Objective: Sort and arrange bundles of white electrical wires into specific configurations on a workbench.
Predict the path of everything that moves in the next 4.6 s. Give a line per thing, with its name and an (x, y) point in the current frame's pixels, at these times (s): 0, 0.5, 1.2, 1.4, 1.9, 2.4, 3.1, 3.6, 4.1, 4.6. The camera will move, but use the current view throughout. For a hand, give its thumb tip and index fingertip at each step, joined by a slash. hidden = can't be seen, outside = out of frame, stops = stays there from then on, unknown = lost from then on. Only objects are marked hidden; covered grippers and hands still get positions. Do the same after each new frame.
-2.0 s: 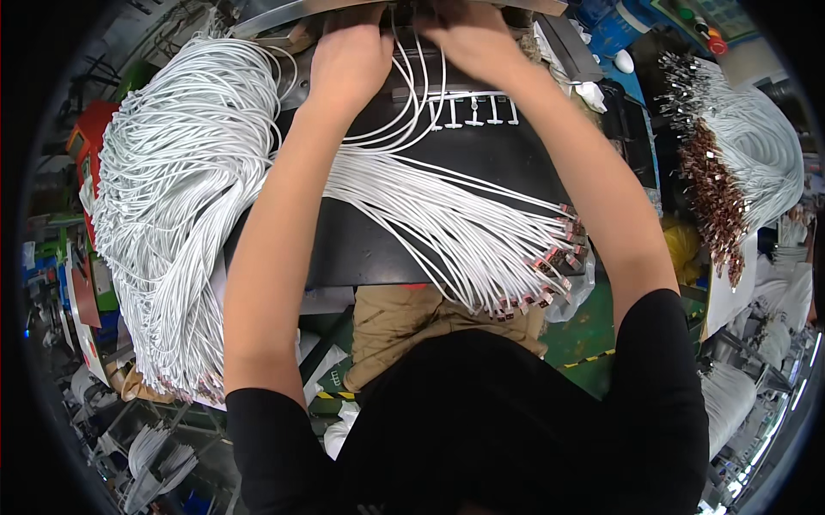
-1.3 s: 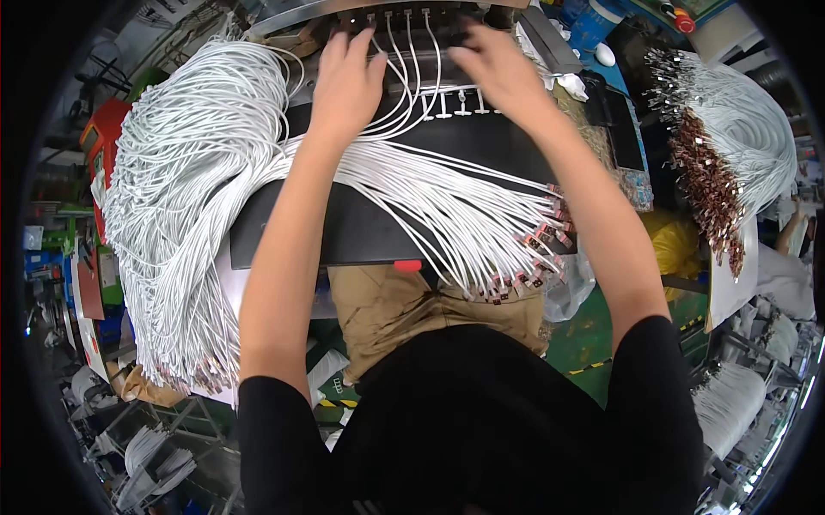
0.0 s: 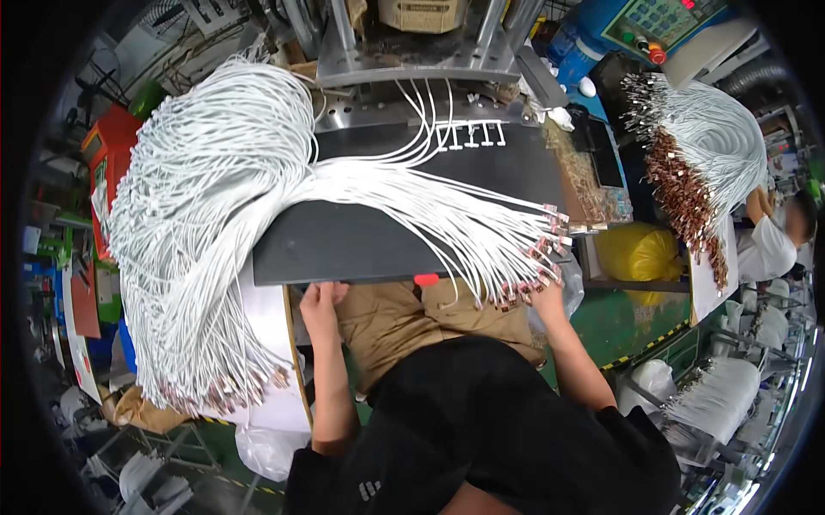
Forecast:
white plastic runner: (470, 133) (470, 133) (581, 258) hidden hidden hidden hidden hidden hidden hidden
set of four white cables: hidden hidden hidden hidden hidden (426, 156) (453, 151) (448, 148) (456, 262) (450, 193)
left hand: (324, 276)/(336, 282) (394, 297)/(382, 272) (445, 182)/(440, 144) (396, 171)/(391, 139) (419, 179)/(409, 163) (373, 155)/(366, 159) (404, 177)/(387, 181) (417, 153)/(411, 160) (487, 222)/(497, 236) (470, 144)/(478, 150)
right hand: (524, 280)/(525, 263) (553, 188)/(540, 186) (584, 257)/(574, 262) (551, 298)/(551, 304) (513, 190)/(534, 144) (476, 162)/(468, 141) (507, 129)/(501, 121) (493, 170)/(485, 156) (494, 183)/(482, 173) (496, 162)/(490, 156)

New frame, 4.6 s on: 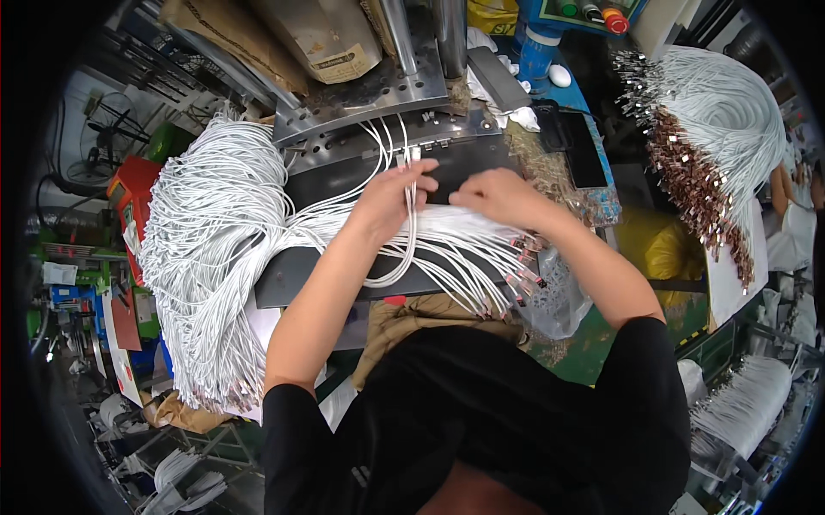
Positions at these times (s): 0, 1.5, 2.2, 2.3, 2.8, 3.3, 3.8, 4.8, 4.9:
metal jig bar: (436, 144) (439, 152) (457, 150) (459, 145) (460, 141) (449, 146) (445, 169) (435, 180) (435, 180)
set of four white cables: (387, 144) (387, 144) (387, 144) (387, 144) (387, 144) (387, 144) (387, 144) (373, 150) (371, 155)
set of four white cables: (411, 219) (420, 221) (430, 223) (430, 224) (430, 218) (430, 218) (435, 232) (443, 235) (443, 235)
left hand: (424, 169)/(438, 171) (446, 178)/(453, 190) (441, 178)/(444, 188) (433, 178)/(439, 188) (423, 177)/(435, 187) (419, 178)/(426, 187) (435, 189)/(428, 202) (391, 150)/(384, 153) (396, 156)/(391, 161)
right hand: (457, 181)/(456, 174) (452, 170)/(448, 161) (462, 170)/(466, 157) (464, 168)/(467, 156) (463, 165)/(466, 155) (462, 170)/(462, 160) (463, 191)/(462, 170) (392, 58)/(397, 53) (383, 66)/(388, 60)

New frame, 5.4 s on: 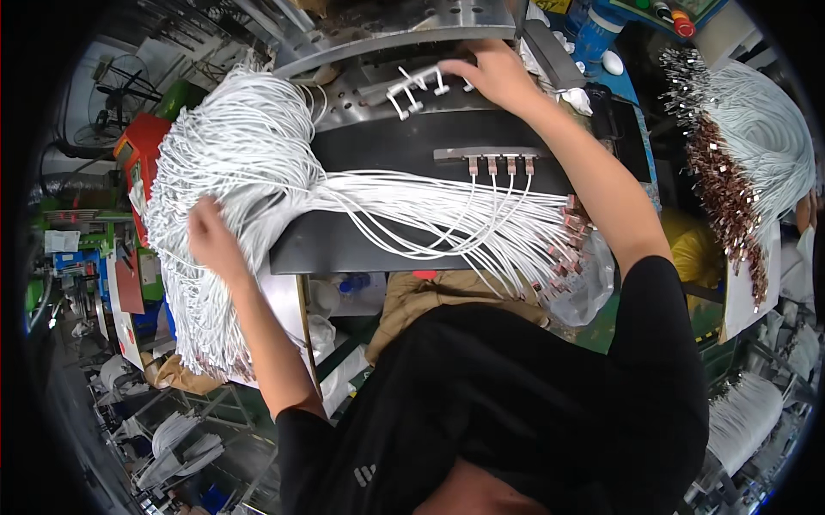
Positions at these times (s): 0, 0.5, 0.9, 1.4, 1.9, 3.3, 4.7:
white plastic runner: (423, 88) (468, 114) (468, 114) (468, 114) (468, 114) (468, 114) (608, 217)
metal jig bar: (490, 153) (484, 144) (455, 123) hidden hidden hidden hidden
metal jig bar: (406, 85) (479, 100) stops
set of four white cables: (487, 210) (481, 201) (465, 156) (439, 122) (424, 111) stops
left hand: (211, 201)/(216, 197) (364, 139)/(361, 137) (492, 194)/(480, 186) (442, 76)/(429, 72) (400, 66)/(394, 43) (364, 290)/(373, 292) (393, 173)/(393, 151)
right hand: (446, 63)/(453, 45) (533, 164)/(519, 142) (513, 120)/(500, 105) (450, 6)/(451, 2) (410, 68)/(419, 38) (554, 301)/(555, 294) (625, 202)/(613, 197)

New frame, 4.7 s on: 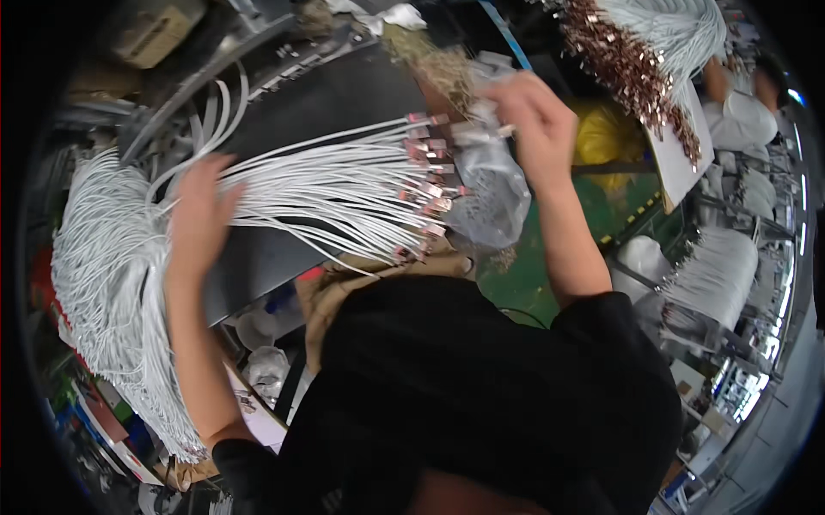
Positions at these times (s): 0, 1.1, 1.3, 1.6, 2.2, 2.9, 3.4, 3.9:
metal jig bar: (303, 64) (303, 64) (303, 64) (303, 64) (280, 81) (302, 80) (306, 86) (317, 76)
set of four white cables: hidden (259, 152) (242, 99) (272, 102) (283, 190) (297, 170) stops
left hand: (236, 184)/(228, 162) (224, 166)/(222, 165) (183, 156)/(190, 164) (248, 126)/(248, 150) (299, 113)/(314, 114) (313, 108)/(322, 117) (315, 111)/(315, 120) (297, 106)/(306, 118)
right hand: (498, 102)/(482, 102) (303, 109)/(287, 70) (329, 97)/(322, 68) (340, 95)/(333, 82) (304, 95)/(287, 79) (328, 71)/(323, 77) (325, 88)/(323, 79) (324, 89)/(332, 75)

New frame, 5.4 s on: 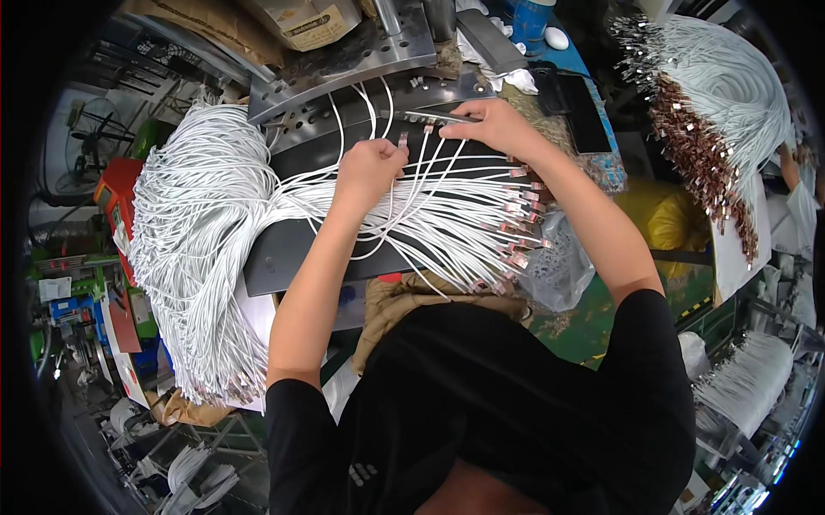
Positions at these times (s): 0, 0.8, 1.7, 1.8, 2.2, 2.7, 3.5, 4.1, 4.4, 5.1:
white plastic runner: hidden hidden (363, 64) (352, 74) (396, 118) stops
metal jig bar: hidden hidden hidden (380, 88) (413, 100) stops
metal jig bar: (436, 117) (433, 135) (423, 146) (423, 146) (417, 146) hidden hidden hidden hidden hidden
set of four white cables: (367, 118) (367, 118) (190, 180) (111, 251) hidden hidden hidden hidden hidden hidden
set of four white cables: (415, 191) (424, 199) (427, 204) (427, 204) (430, 189) (349, 110) (363, 120) stops
left hand: (406, 151)/(399, 165) (405, 155)/(392, 164) (188, 160)/(200, 151) (138, 222)/(146, 227) (419, 226)/(413, 218) (386, 143)/(373, 153) (347, 80)/(335, 54) (348, 242)/(363, 255) (317, 295)/(333, 294) (319, 297)/(325, 296)
right hand: (446, 141)/(451, 127) (446, 137)/(448, 117) (376, 20)/(378, 16) (364, 46)/(371, 40) (466, 131)/(463, 116) (385, 41)/(388, 40) (354, 77)/(356, 47) (576, 120)/(568, 108) (520, 278)/(519, 267) (519, 291)/(516, 276)

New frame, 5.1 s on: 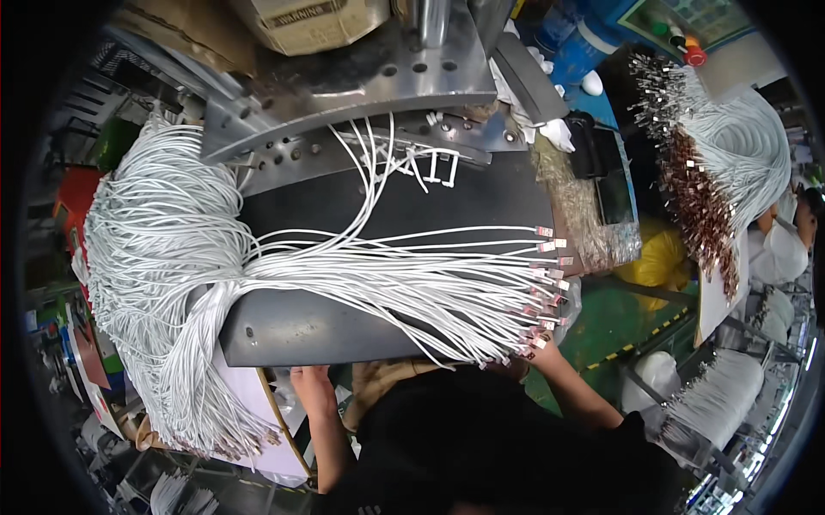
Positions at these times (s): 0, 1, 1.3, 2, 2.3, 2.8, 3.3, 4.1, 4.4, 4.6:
white plastic runner: (415, 164) (413, 172) (596, 265) hidden hidden hidden hidden hidden hidden hidden
set of four white cables: hidden hidden hidden (465, 265) (405, 224) (458, 219) (426, 276) (408, 250) (414, 257) (411, 257)
left hand: (302, 349)/(307, 346) (426, 257)/(432, 225) (304, 230)/(295, 215) (460, 262)/(432, 256) (348, 228)/(344, 229) (416, 243)/(405, 264) (446, 232)/(457, 243) (439, 193)/(443, 199) (455, 208)/(457, 214) (451, 205)/(455, 210)
right hand: (512, 336)/(509, 319) (449, 181)/(435, 160) (597, 277)/(589, 268) (494, 276)/(517, 221) (459, 240)/(442, 192) (498, 213)/(488, 196) (451, 216)/(432, 197) (464, 169)/(447, 164) (469, 156)/(450, 149) (471, 158)/(452, 146)

